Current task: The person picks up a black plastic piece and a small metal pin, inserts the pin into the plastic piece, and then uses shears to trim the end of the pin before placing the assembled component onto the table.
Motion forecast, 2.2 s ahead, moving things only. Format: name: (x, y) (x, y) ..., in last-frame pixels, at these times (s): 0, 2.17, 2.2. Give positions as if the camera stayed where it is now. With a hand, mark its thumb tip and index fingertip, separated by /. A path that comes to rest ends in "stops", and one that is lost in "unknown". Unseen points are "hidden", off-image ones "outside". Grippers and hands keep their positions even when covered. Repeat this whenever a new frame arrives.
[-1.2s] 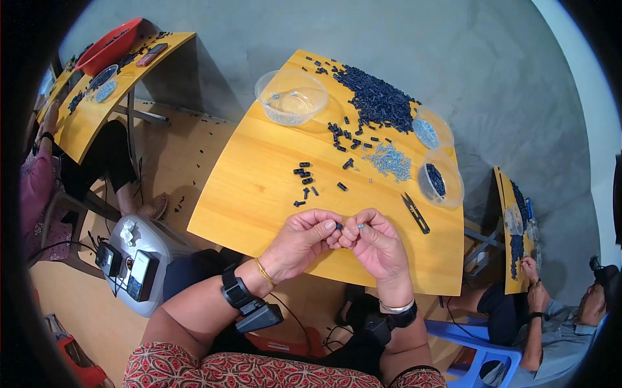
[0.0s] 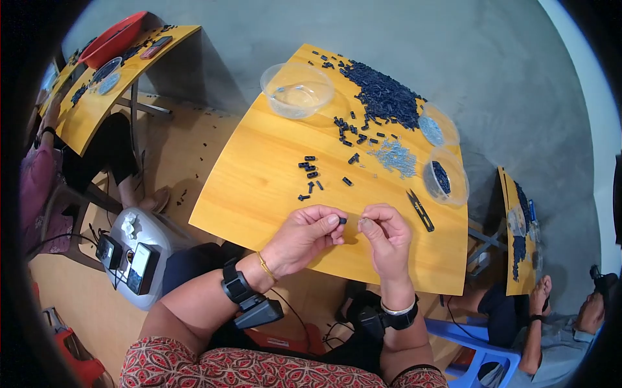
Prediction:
small metal pin: (364, 219) (353, 223) (353, 224)
left hand: (331, 218)/(342, 218) (345, 235)/(349, 228) (344, 235)/(349, 228)

